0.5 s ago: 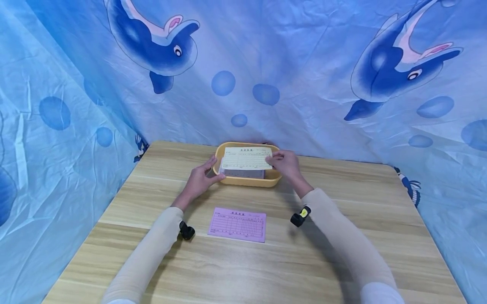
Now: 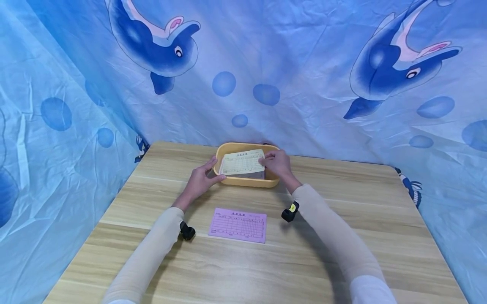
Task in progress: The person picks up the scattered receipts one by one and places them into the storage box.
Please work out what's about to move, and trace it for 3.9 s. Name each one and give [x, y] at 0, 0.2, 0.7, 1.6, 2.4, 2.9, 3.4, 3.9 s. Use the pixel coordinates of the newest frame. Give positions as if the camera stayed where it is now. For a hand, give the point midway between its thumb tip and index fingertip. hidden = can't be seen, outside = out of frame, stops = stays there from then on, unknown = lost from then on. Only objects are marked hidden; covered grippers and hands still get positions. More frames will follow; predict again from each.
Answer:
right hand: [256, 160] [254, 161] [257, 159] [269, 173] [259, 214] [256, 220] stops

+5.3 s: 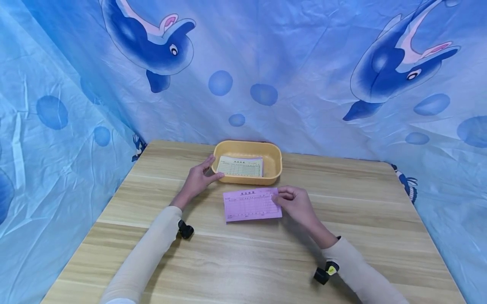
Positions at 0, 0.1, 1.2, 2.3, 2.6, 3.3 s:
pink receipt: [253, 204] [252, 200] [250, 156] [240, 157] [238, 160] [240, 165]
right hand: [269, 196] [270, 192] [268, 149] [253, 151] [251, 154] [261, 150]

